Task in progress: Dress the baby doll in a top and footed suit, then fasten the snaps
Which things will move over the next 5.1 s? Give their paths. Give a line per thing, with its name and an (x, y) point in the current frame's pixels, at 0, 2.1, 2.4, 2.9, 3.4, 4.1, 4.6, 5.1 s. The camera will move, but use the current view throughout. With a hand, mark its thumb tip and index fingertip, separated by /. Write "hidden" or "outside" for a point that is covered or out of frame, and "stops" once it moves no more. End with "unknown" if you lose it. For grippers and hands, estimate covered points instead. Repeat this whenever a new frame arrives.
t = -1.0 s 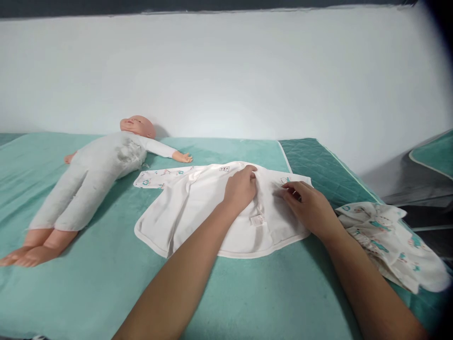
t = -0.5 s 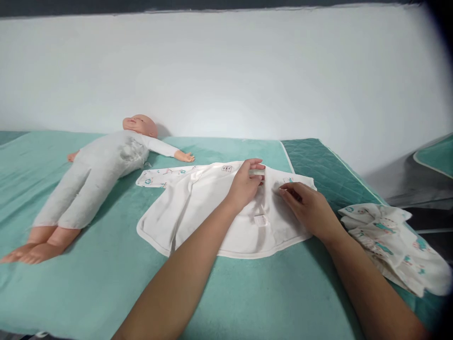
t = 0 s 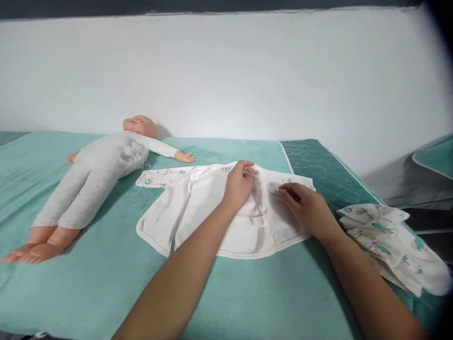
baby doll with white cloth body: (105, 158) (74, 162) (111, 157) (222, 180) (225, 184) (225, 193) (233, 205) (246, 208)
white printed baby top: (217, 205) (229, 212) (229, 212) (229, 212) (229, 212) (205, 219) (216, 211) (220, 213)
left hand: (249, 177)/(254, 167) (68, 173)/(88, 178) (88, 175)/(111, 172) (206, 204)/(211, 188) unknown

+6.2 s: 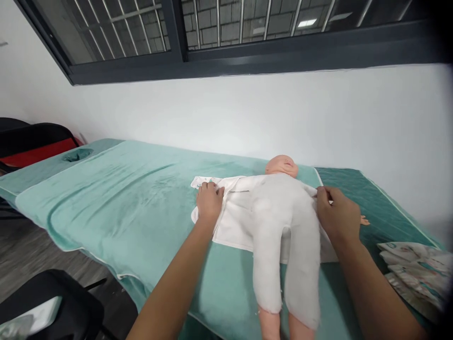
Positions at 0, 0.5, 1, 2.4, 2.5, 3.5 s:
baby doll with white cloth body: (285, 206) (265, 205) stops
white printed baby top: (246, 215) (246, 214) (293, 230) (253, 203) stops
left hand: (221, 188)/(217, 187) (231, 189)/(230, 190) (249, 171)/(248, 175) (250, 245)/(258, 225) (247, 245)/(254, 226) (215, 223)/(218, 215)
right hand: (320, 191)/(315, 192) (313, 190)/(310, 196) (293, 200)/(289, 185) (281, 208)/(285, 186) stops

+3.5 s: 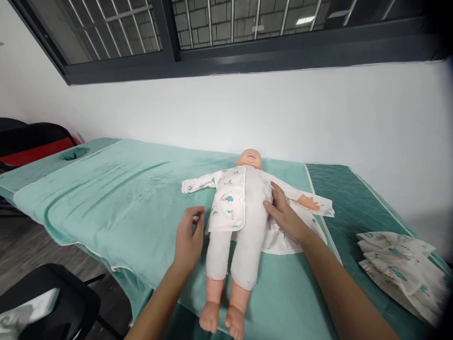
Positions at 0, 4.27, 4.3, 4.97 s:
baby doll with white cloth body: (242, 200) (241, 187) (240, 184) (244, 200)
white printed baby top: (236, 198) (281, 199) (281, 199) (251, 193)
left hand: (201, 216)/(205, 208) (275, 186)/(279, 179) (274, 186)/(278, 178) (259, 166)/(266, 163)
right hand: (265, 201)/(272, 181) (310, 175)/(302, 167) (310, 175)/(302, 167) (274, 203)/(262, 183)

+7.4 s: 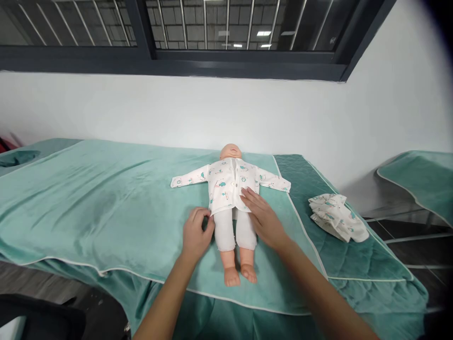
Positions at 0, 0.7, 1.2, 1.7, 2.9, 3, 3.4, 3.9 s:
baby doll with white cloth body: (233, 187) (233, 187) (233, 186) (232, 175) stops
white printed baby top: (233, 185) (233, 185) (233, 185) (233, 175) (232, 174) (232, 174) (230, 174) (264, 199)
left hand: (209, 218)/(212, 218) (202, 186)/(202, 186) (214, 177)/(217, 180) (216, 169)/(218, 170) (183, 174)/(184, 173) (180, 171)/(182, 173) (178, 171)/(176, 170) (201, 186)/(199, 180)
right hand: (250, 211)/(238, 196) (223, 164)/(220, 163) (258, 181)/(258, 188) (250, 172)/(244, 175) (262, 176)/(257, 175) (262, 176)/(258, 175) (262, 177)/(258, 177) (259, 193)/(261, 184)

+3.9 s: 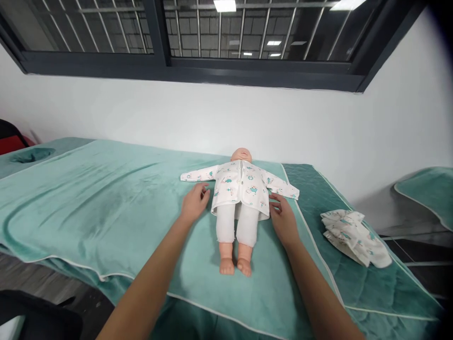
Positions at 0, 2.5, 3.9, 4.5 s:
white printed baby pants: (353, 237) (344, 239) hidden outside
left hand: (208, 193)/(207, 186) (221, 245)/(222, 238) unknown
right hand: (269, 205)/(271, 194) (340, 238)/(336, 240) unknown

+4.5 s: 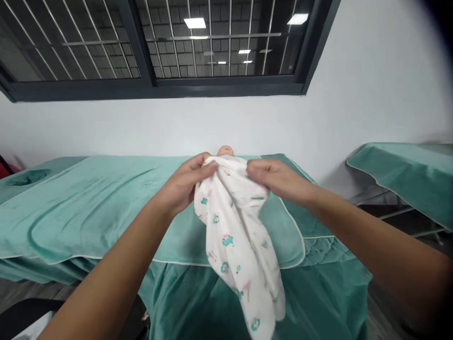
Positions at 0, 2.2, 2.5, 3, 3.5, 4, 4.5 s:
white printed baby pants: (239, 236) (227, 238) (229, 234) (232, 224) (236, 222) (237, 228) (233, 225)
right hand: (246, 173)/(254, 186) (241, 212)/(240, 215) (245, 209)/(242, 212) (250, 202)/(249, 204) (250, 202)/(250, 202) (244, 208)/(242, 208) (245, 207)/(241, 205)

